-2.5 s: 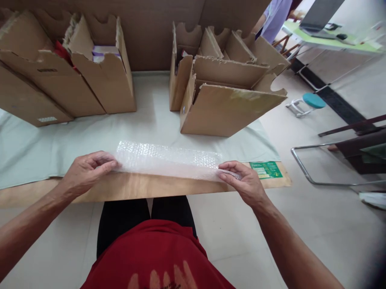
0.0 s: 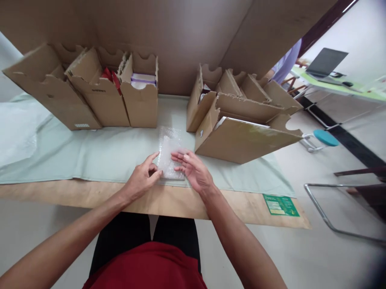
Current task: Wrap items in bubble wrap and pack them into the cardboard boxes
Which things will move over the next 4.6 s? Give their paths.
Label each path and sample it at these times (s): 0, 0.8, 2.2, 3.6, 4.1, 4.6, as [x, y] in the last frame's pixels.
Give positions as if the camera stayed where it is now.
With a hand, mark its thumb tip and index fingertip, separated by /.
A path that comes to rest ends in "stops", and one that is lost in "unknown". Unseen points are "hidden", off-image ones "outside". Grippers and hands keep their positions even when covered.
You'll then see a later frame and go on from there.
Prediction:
clear bubble wrap sheet: [171, 154] [168, 154] [173, 175] [194, 197] [207, 187] [271, 100]
cardboard box with white carton: [244, 132] [244, 132] [244, 132] [244, 132] [244, 132] [247, 142]
left hand: [161, 171]/[160, 153] [161, 177]/[162, 164] [164, 173]/[164, 172] [183, 183]/[195, 162] [196, 196]/[204, 184] [224, 135]/[234, 135]
right hand: [182, 155]/[178, 150] [176, 177]/[170, 174] [178, 175]/[174, 171] [185, 191]/[184, 183] [220, 189]/[226, 194] [284, 95]/[280, 100]

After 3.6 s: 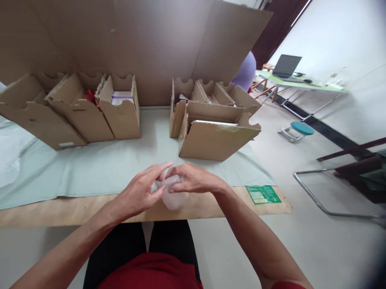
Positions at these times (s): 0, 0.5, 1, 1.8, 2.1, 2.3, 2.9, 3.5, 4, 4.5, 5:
clear bubble wrap sheet: [174, 194] [185, 184] [226, 103] [191, 125] hidden hidden hidden [95, 132] [90, 134] [122, 168] hidden
cardboard box with white carton: [216, 135] [216, 135] [219, 139] [211, 142] [214, 142] [216, 143] [220, 137] [139, 138] [142, 131] [139, 143] [142, 142]
left hand: [163, 183]/[172, 162] [175, 193]/[183, 181] [195, 135]/[203, 134] [193, 142]/[201, 140] [192, 141]/[200, 140] [192, 142]/[201, 139] [198, 137]/[191, 118] [113, 157]/[95, 130] [111, 162]/[80, 128] [138, 198]/[107, 169] [144, 191]/[130, 169]
right hand: [166, 190]/[166, 184] [194, 183]/[200, 187] [234, 98]/[234, 102] [193, 122]/[194, 127] [190, 126]/[191, 124] [190, 126]/[190, 123] [242, 141]/[245, 128] [175, 146]/[179, 130] [181, 141]/[184, 130] [176, 135]/[176, 117] [171, 128]/[169, 115]

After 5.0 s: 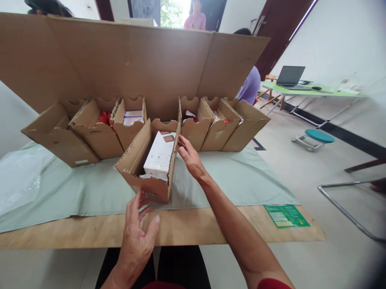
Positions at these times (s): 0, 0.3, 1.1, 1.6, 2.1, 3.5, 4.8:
cardboard box with white carton: [152, 162] [158, 147] [165, 128] stops
cardboard box with purple-and-white cartons: [130, 119] [130, 119] [130, 119] [130, 119] [124, 130] [220, 151] hidden
left hand: [153, 213]/[139, 190] [174, 192]/[159, 169] [187, 155]/[171, 139] [155, 206]/[160, 193] [133, 191]/[136, 181] [187, 170]/[182, 154] [119, 201]/[126, 200]
right hand: [180, 148]/[176, 134] [184, 147]/[178, 137] [185, 162]/[182, 159] [166, 152]/[164, 145] [142, 137]/[140, 141] [233, 167]/[235, 161] unknown

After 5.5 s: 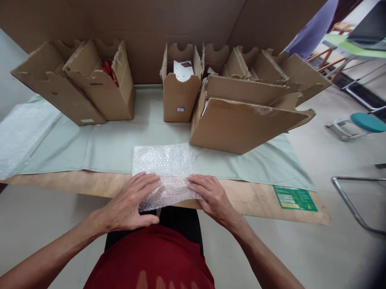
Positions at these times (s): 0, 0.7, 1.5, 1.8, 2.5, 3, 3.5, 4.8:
clear bubble wrap sheet: [166, 175] [167, 168] [169, 169] [165, 168] [156, 169] [221, 147] [259, 92] [272, 100]
left hand: [156, 215]/[164, 185] [140, 165]/[138, 171] [162, 175]/[168, 162] [166, 180]/[168, 163] [143, 161]/[141, 160] [191, 132]/[189, 128] [217, 85]/[223, 77] [248, 96]/[221, 111]
right hand: [199, 192]/[185, 187] [194, 167]/[194, 168] [193, 165]/[195, 152] [169, 175]/[167, 160] [169, 164]/[168, 162] [262, 148]/[251, 145] [287, 91]/[286, 90] [325, 119]/[309, 113]

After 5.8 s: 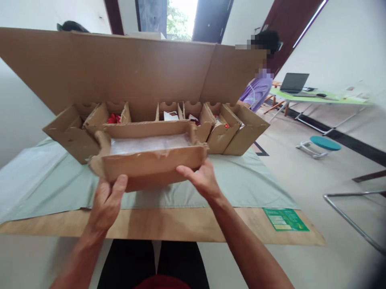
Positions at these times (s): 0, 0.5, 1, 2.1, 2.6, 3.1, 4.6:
cardboard box with purple-and-white cartons: [151, 159] [140, 170] [116, 170] hidden [144, 131] [142, 126] [142, 126]
clear bubble wrap sheet: [151, 144] [137, 161] [116, 164] hidden [146, 121] stops
cardboard box with red packet: [109, 117] [109, 117] [109, 117] [109, 117] [109, 117] [109, 117] [151, 174]
left hand: [127, 172]/[125, 160] [120, 202]/[115, 193] [134, 222]/[102, 204] unknown
right hand: [178, 166]/[184, 148] [168, 176]/[172, 156] [145, 134]/[145, 135] [144, 195]/[148, 179] [144, 196]/[147, 179] [135, 163]/[130, 152] [182, 194]/[183, 177]

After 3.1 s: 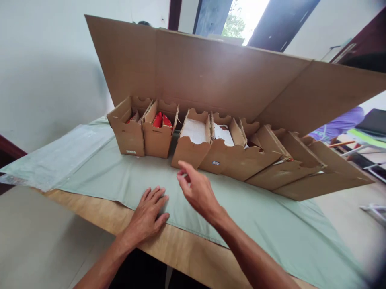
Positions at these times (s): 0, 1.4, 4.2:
cardboard box with red packet: [159, 130] [207, 205] [252, 193]
left hand: [163, 211]/[169, 198] [172, 221]/[156, 196] [71, 161]/[73, 167]
right hand: [178, 177]/[175, 163] [237, 244]/[240, 219] [256, 233]/[261, 220]

